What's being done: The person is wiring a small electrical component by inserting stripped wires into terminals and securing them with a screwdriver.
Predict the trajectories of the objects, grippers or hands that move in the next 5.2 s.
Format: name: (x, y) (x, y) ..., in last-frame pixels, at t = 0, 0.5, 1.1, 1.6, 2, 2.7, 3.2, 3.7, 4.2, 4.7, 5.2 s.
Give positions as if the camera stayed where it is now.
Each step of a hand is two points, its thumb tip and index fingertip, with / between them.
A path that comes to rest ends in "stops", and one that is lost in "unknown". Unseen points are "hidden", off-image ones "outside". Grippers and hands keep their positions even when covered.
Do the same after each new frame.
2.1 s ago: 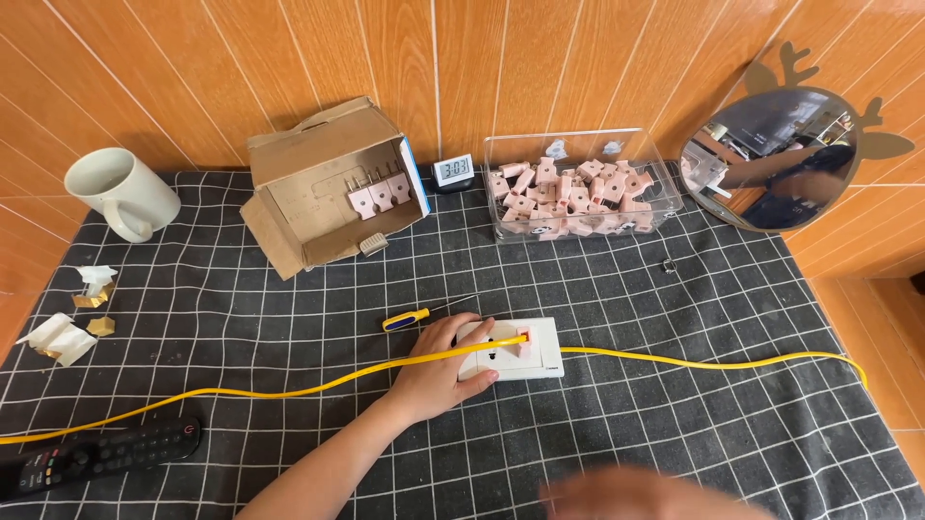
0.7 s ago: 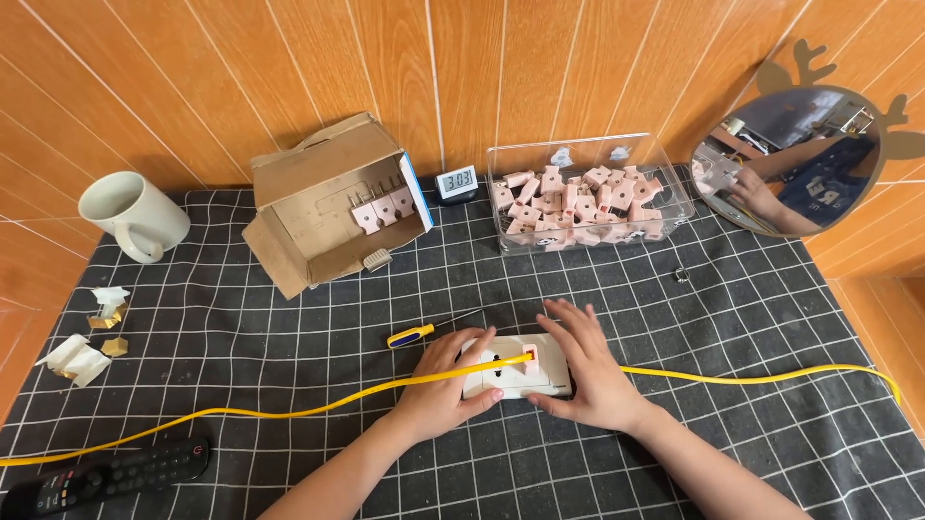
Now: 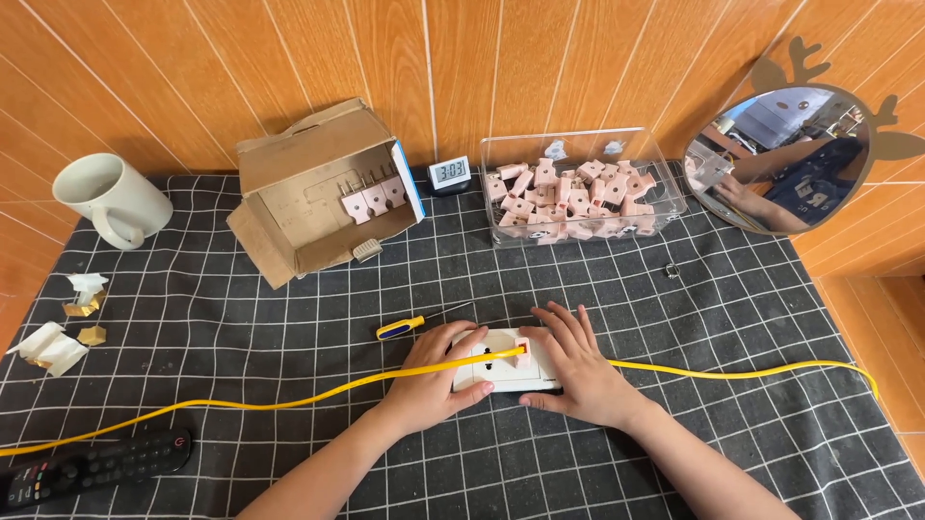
white power socket box: (506, 360) (510, 361) (510, 360) (512, 360) (511, 361) (512, 361) (511, 361) (513, 370) (641, 297) (640, 299) (633, 300)
pink plug body: (519, 354) (519, 354) (519, 354) (519, 354) (519, 354) (519, 354) (519, 354) (521, 380) (496, 349) (500, 352) (519, 358)
yellow electrical cable: (267, 407) (267, 407) (267, 407) (267, 407) (267, 407) (267, 407) (267, 407) (283, 424) (274, 398) (264, 406) (286, 405)
left hand: (489, 386)/(486, 330) (494, 387)/(487, 324) (495, 387)/(484, 321) (496, 386)/(490, 332) (495, 386)/(491, 332) (495, 387)/(490, 329) (494, 388)/(490, 327) (513, 435)/(537, 394) (502, 401)/(502, 348) (499, 396)/(511, 352) (503, 442)/(524, 371)
right hand: (519, 403)/(521, 335) (523, 403)/(532, 328) (522, 400)/(543, 314) (520, 405)/(532, 332) (520, 404)/(531, 332) (525, 393)/(530, 332) (523, 391)/(533, 317) (517, 409)/(536, 338) (613, 313)/(683, 292) (607, 317)/(669, 282) (523, 342)/(505, 355)

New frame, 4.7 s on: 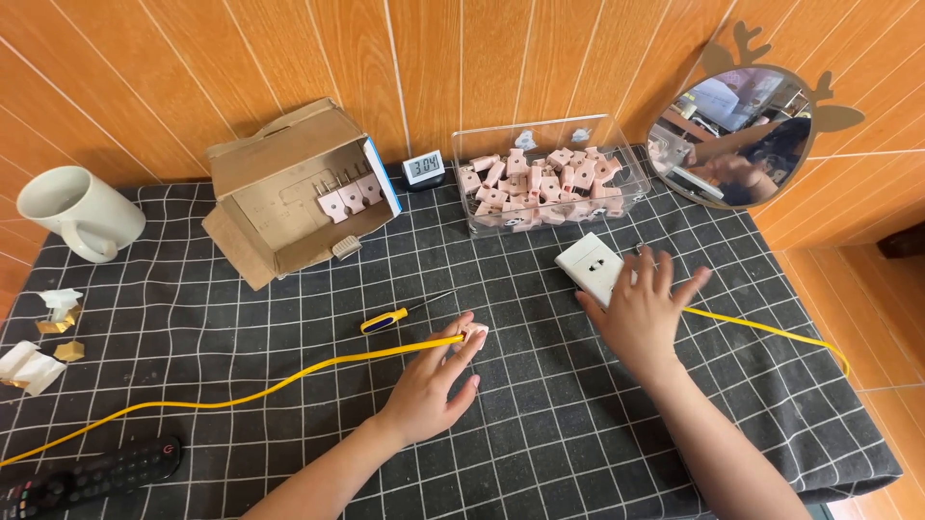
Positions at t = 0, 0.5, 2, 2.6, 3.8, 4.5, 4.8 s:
pink plug body: (474, 334) (493, 339) (499, 314) (504, 314) (505, 305) (503, 311) (496, 311)
yellow electrical cable: (243, 400) (264, 400) (265, 382) stops
yellow and blue screwdriver: (395, 315) (395, 315) (418, 339) (429, 345) (427, 335) (429, 327) (421, 334)
left hand: (477, 377)/(485, 333) (484, 420)/(499, 350) (413, 343)/(436, 332) (419, 353)/(435, 332) (416, 321)/(434, 326) (430, 332)/(441, 311) (414, 317)/(424, 331)
right hand: (577, 296)/(632, 258) (496, 324)/(481, 338) (510, 316)/(491, 290) (510, 322)/(505, 294) (507, 315)/(505, 285) (505, 319)/(503, 294) (499, 321)/(498, 292)

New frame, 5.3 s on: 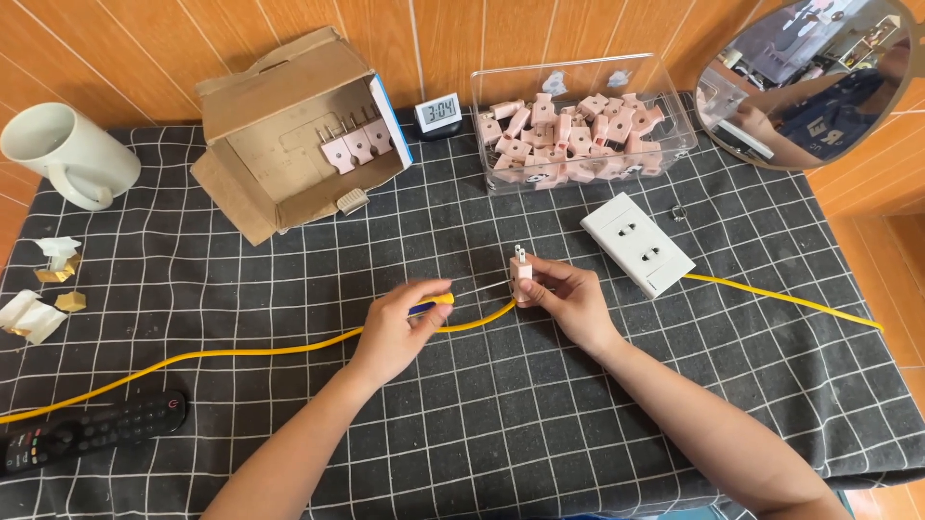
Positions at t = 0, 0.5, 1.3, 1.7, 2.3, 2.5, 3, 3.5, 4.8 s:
pink plug body: (520, 279) (521, 283) (521, 289) (521, 291) (522, 289) (524, 291) (522, 286) (535, 285) (562, 252)
yellow and blue screwdriver: (439, 300) (439, 298) (436, 298) (436, 300) (437, 304) (439, 302) (438, 306) (426, 296) (457, 341)
left hand: (452, 308)/(453, 283) (437, 305)/(451, 284) (439, 305)/(450, 284) (438, 312)/(449, 288) (431, 296)/(442, 292) (439, 310)/(451, 292) (436, 303)/(444, 293) (420, 296)/(435, 283) (457, 345)/(461, 335)
right hand: (519, 285)/(521, 258) (521, 290)/(522, 262) (517, 298)/(519, 267) (519, 298)/(522, 268) (518, 299)/(520, 269) (519, 300)/(521, 270) (517, 297)/(520, 267) (522, 288)/(516, 267) (525, 266)/(509, 261)

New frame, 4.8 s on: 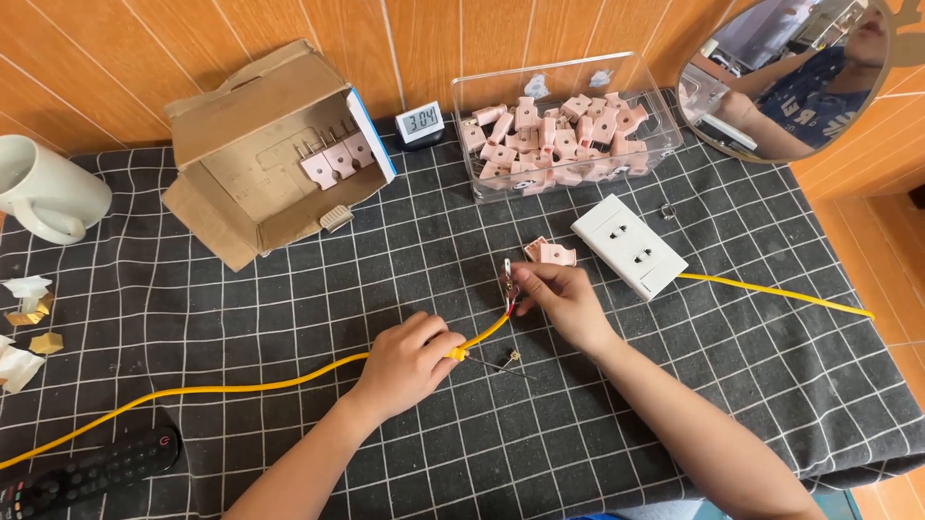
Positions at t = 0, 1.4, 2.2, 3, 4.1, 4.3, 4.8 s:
yellow electrical cable: (272, 386) (267, 383) (265, 382) (263, 381) (254, 369) (254, 367) (265, 345)
yellow and blue screwdriver: (455, 352) (439, 320) (429, 315) (426, 315) (427, 328) (428, 347) (445, 400)
metal plug prong: (509, 273) (514, 281) (512, 283) (511, 284) (532, 272) (518, 292) (478, 352)
left hand: (456, 356)/(459, 346) (429, 319)/(445, 313) (417, 307)/(432, 302) (422, 311)/(426, 311) (420, 326)/(422, 312) (443, 337)/(436, 322) (449, 355)/(480, 354)
right hand: (520, 272)/(504, 267) (517, 280)/(513, 276) (514, 284)/(510, 279) (513, 285)/(509, 279) (558, 251)/(548, 255) (541, 262)/(536, 263) (484, 356)/(468, 348)

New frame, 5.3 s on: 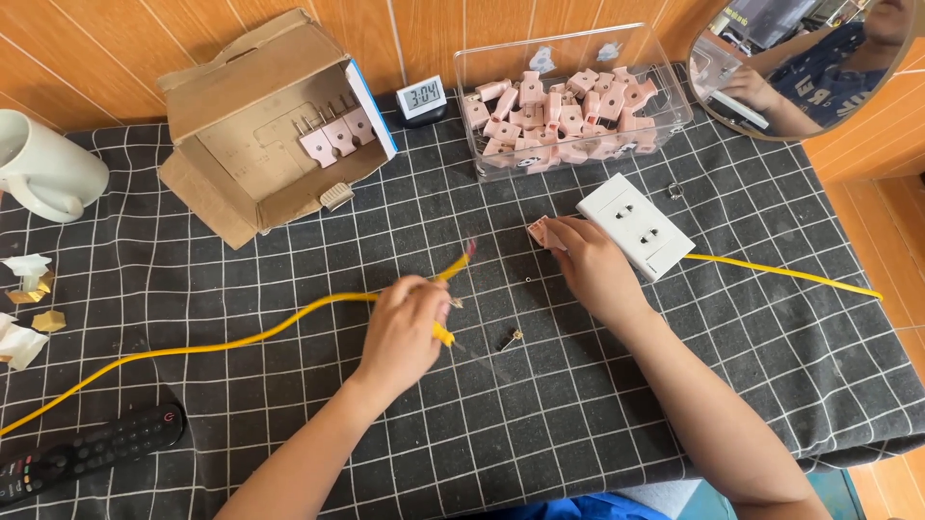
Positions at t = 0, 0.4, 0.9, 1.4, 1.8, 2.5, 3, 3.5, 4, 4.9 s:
pink plug body: (552, 235) (507, 295) (486, 335) (484, 335) (520, 278) (536, 264) (535, 265) (532, 271) (531, 274) (524, 282)
yellow and blue screwdriver: (441, 334) (424, 352) (432, 373) (435, 365) (428, 311) (453, 307) (456, 311) (452, 301) (449, 303) (439, 294)
metal plug prong: (454, 302) (466, 311) (476, 336) (476, 332) (503, 266) (521, 250) (519, 252) (516, 256) (516, 260) (510, 271)
left hand: (443, 316)/(446, 308) (453, 317)/(462, 312) (466, 340)/(475, 335) (465, 333)/(475, 327) (454, 315)/(433, 278) (445, 318)/(462, 300) (449, 321)/(464, 302) (448, 310)/(457, 290) (438, 310)/(443, 276) (430, 295)/(444, 286)
right hand: (558, 251)/(547, 221) (513, 280)/(484, 284) (473, 354)/(464, 340) (475, 346)/(466, 342) (509, 284)/(507, 273) (527, 268)/(527, 250) (528, 271)/(526, 253) (526, 276)/(524, 258) (524, 277)/(522, 263) (517, 282)/(511, 297)

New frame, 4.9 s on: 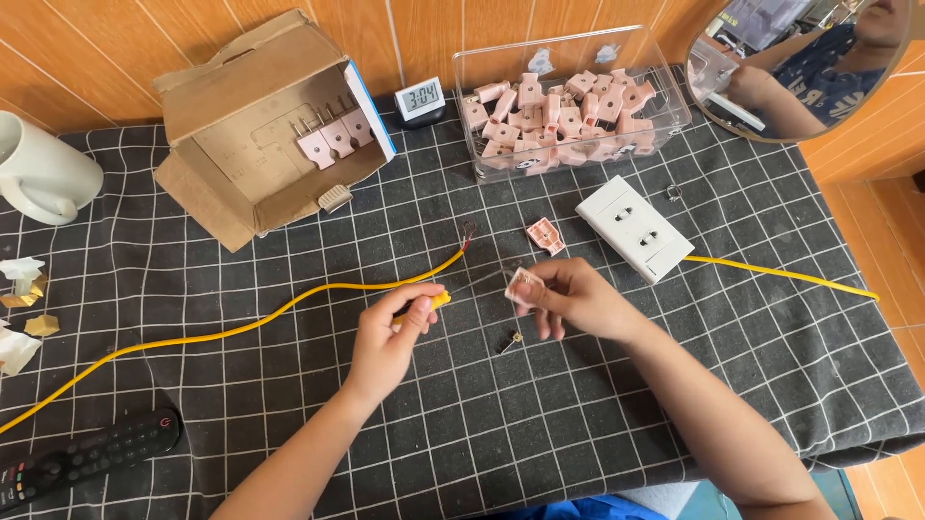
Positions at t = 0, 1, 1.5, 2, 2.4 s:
pink plug body: (523, 287) (505, 313) (497, 308) (492, 328) (491, 331)
yellow and blue screwdriver: (438, 299) (439, 337) (420, 345) (437, 368) (450, 372)
metal plug prong: (509, 276) (494, 295) (485, 292) (477, 316) (476, 321)
metal plug prong: (512, 341) (483, 326) (469, 319) (478, 332) (478, 335)
left hand: (429, 300)/(442, 290) (469, 330)/(475, 312) (455, 321)/(463, 312) (460, 336)/(472, 329) (458, 337)/(472, 336)
right hand: (516, 287)/(510, 302) (494, 313)/(476, 320) (487, 328)/(481, 322) (484, 360)/(477, 345) (487, 362)/(478, 348)

